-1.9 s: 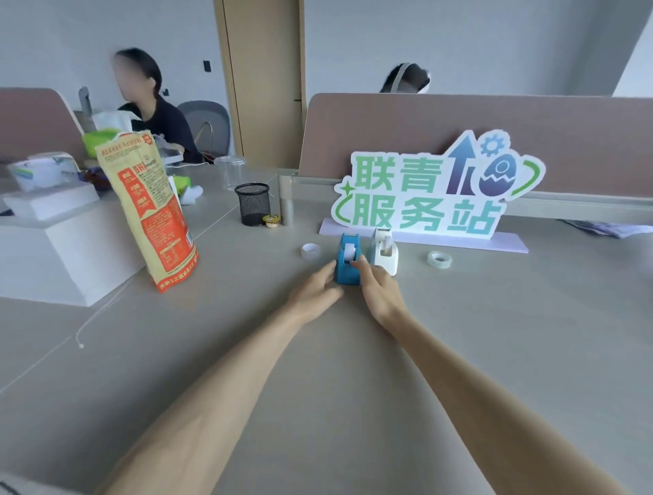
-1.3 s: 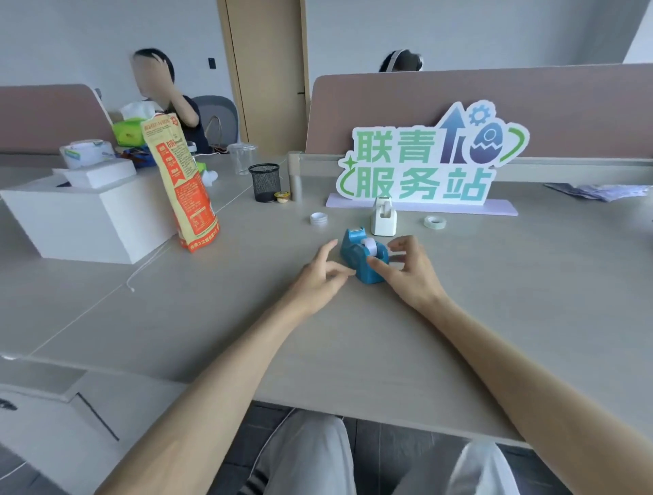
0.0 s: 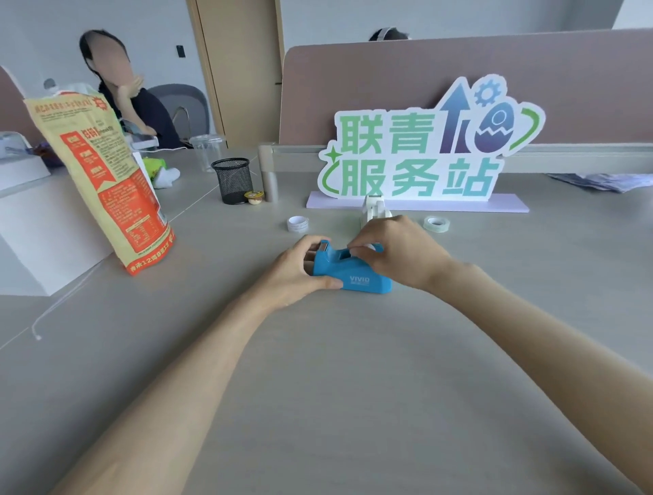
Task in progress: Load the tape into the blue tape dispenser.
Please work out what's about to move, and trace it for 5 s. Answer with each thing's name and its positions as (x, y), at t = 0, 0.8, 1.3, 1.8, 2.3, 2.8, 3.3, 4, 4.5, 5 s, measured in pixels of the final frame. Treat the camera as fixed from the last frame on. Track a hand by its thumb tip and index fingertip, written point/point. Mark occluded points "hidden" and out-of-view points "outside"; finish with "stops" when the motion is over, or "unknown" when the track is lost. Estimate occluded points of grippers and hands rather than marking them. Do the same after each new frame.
blue tape dispenser: (352, 272) (361, 261) (357, 246) stops
empty pale lilac tape core: hidden (384, 240) (391, 264) (381, 271) (377, 286) (376, 280) (367, 283) stops
white plastic spindle: hidden hidden hidden (366, 271) (353, 255) (345, 286) (343, 285) (342, 281) (357, 255) (365, 243)
clear tape roll with printed core: (298, 223) (298, 223) (298, 223) (298, 223) (298, 223) (298, 223) (298, 223) (296, 224) (342, 235) (353, 240)
left hand: (341, 286)/(333, 243) (349, 273)/(335, 237) (371, 294)/(368, 264) (368, 280)/(365, 268) (354, 260)/(350, 260) (342, 290)/(334, 286) (302, 243)/(311, 240) (297, 225)/(295, 234) (327, 230)/(338, 242) (349, 244)/(349, 244)
right hand: (366, 247)/(358, 255) (400, 227)/(379, 220) (397, 253)/(387, 246) (381, 267)/(367, 260) (381, 281)/(364, 267) (377, 273)/(375, 277) (356, 284)/(352, 273) (349, 287)/(348, 273) (363, 262)/(364, 249) (369, 254)/(370, 239)

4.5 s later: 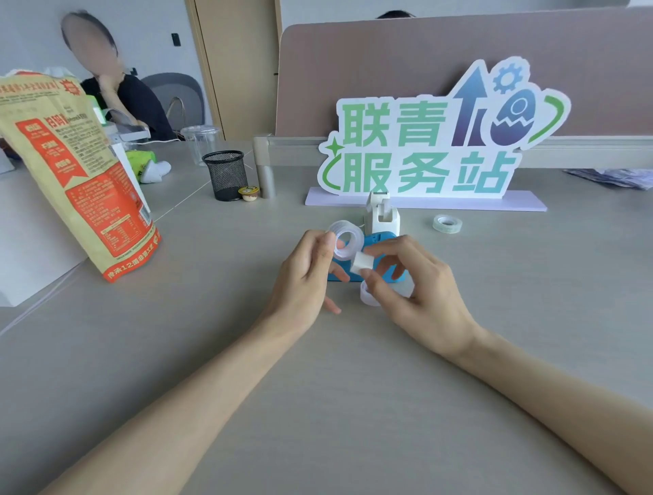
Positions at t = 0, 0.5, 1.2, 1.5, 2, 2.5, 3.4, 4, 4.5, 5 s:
white plastic spindle: (362, 263) (371, 250) (373, 254) (373, 249) hidden hidden (371, 242) (380, 237) (379, 239) hidden
clear tape roll with printed core: (345, 240) (358, 246) (362, 249) (363, 249) (367, 253) (372, 251) (374, 234) (379, 231) (379, 234) (374, 238)
left hand: (328, 234)/(340, 248) (353, 251)/(353, 250) (361, 254)/(352, 253) (350, 252)/(361, 248) (366, 259)/(344, 234) (360, 250)/(363, 239) (340, 228)/(341, 237) (349, 229)/(346, 235) (351, 233)/(350, 238) (349, 237)/(347, 241)
right hand: (370, 271)/(371, 256) (376, 262)/(377, 244) (374, 267)/(376, 255) (378, 257)/(381, 246) (368, 260)/(366, 245) (375, 256)/(374, 230) (385, 239)/(381, 220) (385, 232)/(382, 221) (393, 234)/(381, 221) (390, 245)/(376, 234)

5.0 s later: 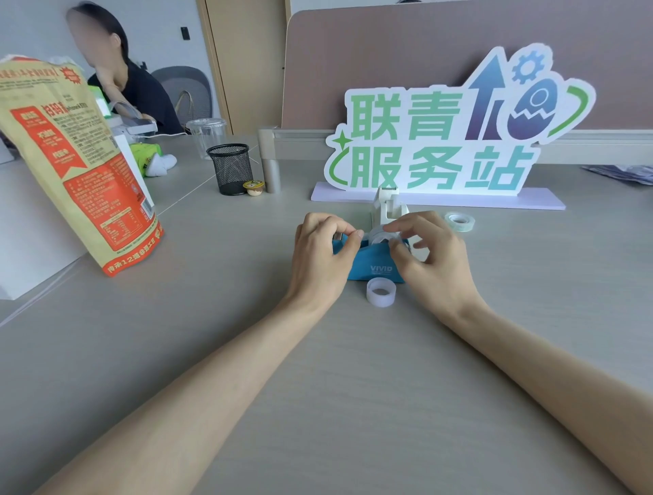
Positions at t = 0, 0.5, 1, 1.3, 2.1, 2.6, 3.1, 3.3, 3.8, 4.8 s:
left hand: (356, 234)/(354, 239) (357, 235)/(356, 241) (350, 228)/(351, 235) (333, 220)/(333, 221) (302, 219)/(307, 223) (302, 222)/(311, 227) (301, 225)/(307, 236) (300, 231)/(302, 243) (322, 246)/(320, 253) (346, 264)/(327, 231)
right hand: (399, 243)/(384, 231) (378, 249)/(384, 235) (374, 251)/(378, 227) (377, 246)/(377, 223) (384, 240)/(381, 219) (383, 241)/(385, 219) (383, 242)/(384, 219) (383, 242)/(384, 220) (383, 243)/(384, 222) (383, 241)/(391, 215)

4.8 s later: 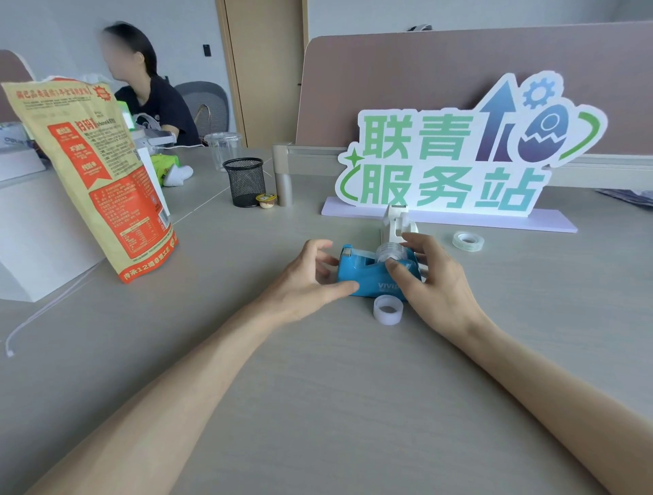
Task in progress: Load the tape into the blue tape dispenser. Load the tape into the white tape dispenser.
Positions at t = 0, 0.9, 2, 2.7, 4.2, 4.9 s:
blue tape dispenser: (375, 275) (351, 269) (342, 226) stops
white tape dispenser: (398, 223) (398, 223) (398, 223) (398, 223) (396, 235) (396, 308)
empty pale lilac tape core: (388, 309) (388, 309) (388, 309) (379, 297) (313, 234) (313, 234)
clear tape roll with printed core: (391, 253) (352, 251) (342, 213) stops
thin translucent white tape roll: hidden (405, 223) (405, 223) (405, 223) hidden (413, 283)
left hand: (353, 280)/(336, 247) (353, 277)/(340, 250) (359, 243)/(319, 223) (362, 308)/(372, 283) (311, 271)/(316, 263) (346, 275)/(370, 262)
right hand: (392, 259)/(400, 234) (381, 280)/(370, 262) (376, 294)/(370, 280) (375, 304)/(377, 272) (388, 241)/(408, 239) (422, 327)/(428, 259)

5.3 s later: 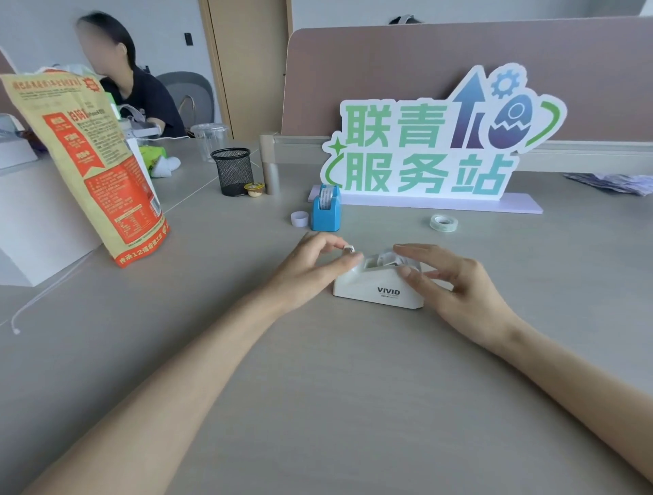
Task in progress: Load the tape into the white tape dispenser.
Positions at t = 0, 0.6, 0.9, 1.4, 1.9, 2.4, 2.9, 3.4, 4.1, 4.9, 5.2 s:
white tape dispenser: (377, 284) (383, 290) (385, 289) (381, 259) (403, 252) stops
thin translucent white tape roll: (391, 259) (396, 263) (401, 261) (401, 263) (399, 275) (420, 268) (435, 293) (431, 296) stops
translucent plastic spindle: hidden hidden (403, 268) (399, 271) (391, 283) (387, 290) (386, 286) (385, 286) (386, 288) (415, 269) (417, 275)
pale greenish tape roll: (443, 223) (443, 223) (443, 223) (443, 223) (443, 223) (443, 223) (443, 223) (441, 222) (444, 246) (433, 269) (430, 274)
left hand: (362, 255)/(354, 249) (372, 285)/(365, 259) (366, 284)/(362, 259) (373, 257)/(355, 221) (401, 299)/(378, 293) (390, 295)/(390, 280) (378, 294)/(391, 275) (380, 292)/(387, 277) (386, 292)/(393, 281) (408, 278)/(416, 259) (410, 285)/(413, 263)
right hand: (403, 268)/(390, 252) (407, 259)/(395, 260) (417, 255)/(406, 252) (409, 261)/(404, 256) (400, 272)/(397, 270) (407, 270)/(410, 266) (427, 273)/(419, 268) (430, 242)/(435, 222) (445, 256)/(444, 251) (440, 259)/(434, 280) (441, 263)/(429, 282)

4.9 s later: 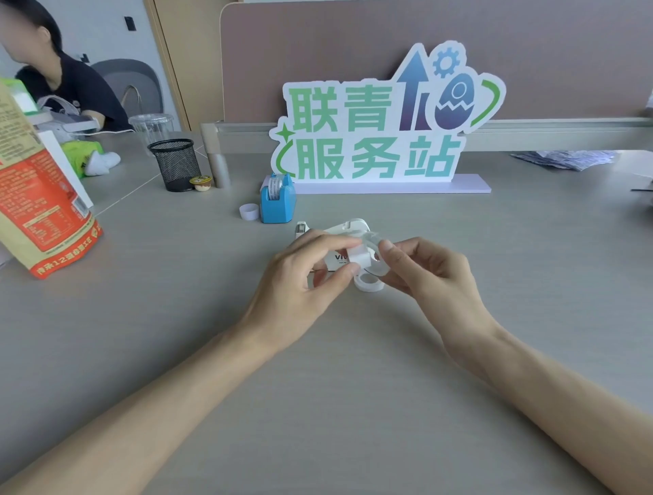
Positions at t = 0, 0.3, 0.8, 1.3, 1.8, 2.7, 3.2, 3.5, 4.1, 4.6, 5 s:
translucent plastic spindle: (358, 256) (360, 262) (353, 258) (350, 260) (348, 261) (362, 265) stops
pale greenish tape roll: (374, 254) (371, 260) (365, 256) (364, 257) (362, 260) stops
left hand: (352, 265)/(359, 245) (354, 272)/(355, 250) (349, 268)/(347, 253) (348, 270)/(345, 257) (348, 269)/(345, 255) (355, 262)/(357, 256) (354, 265)/(351, 260) (355, 265)/(349, 260) (362, 269)/(354, 265) (362, 269)/(351, 268) (359, 263)/(340, 268)
right hand: (381, 244)/(377, 265) (383, 247)/(371, 269) (368, 268)/(359, 260) (364, 274)/(357, 261) (366, 276)/(353, 260) (374, 259)/(361, 257) (367, 265)/(362, 257) (368, 265)/(365, 251) (371, 267)/(368, 259) (372, 266)/(367, 255) (373, 286)/(361, 254)

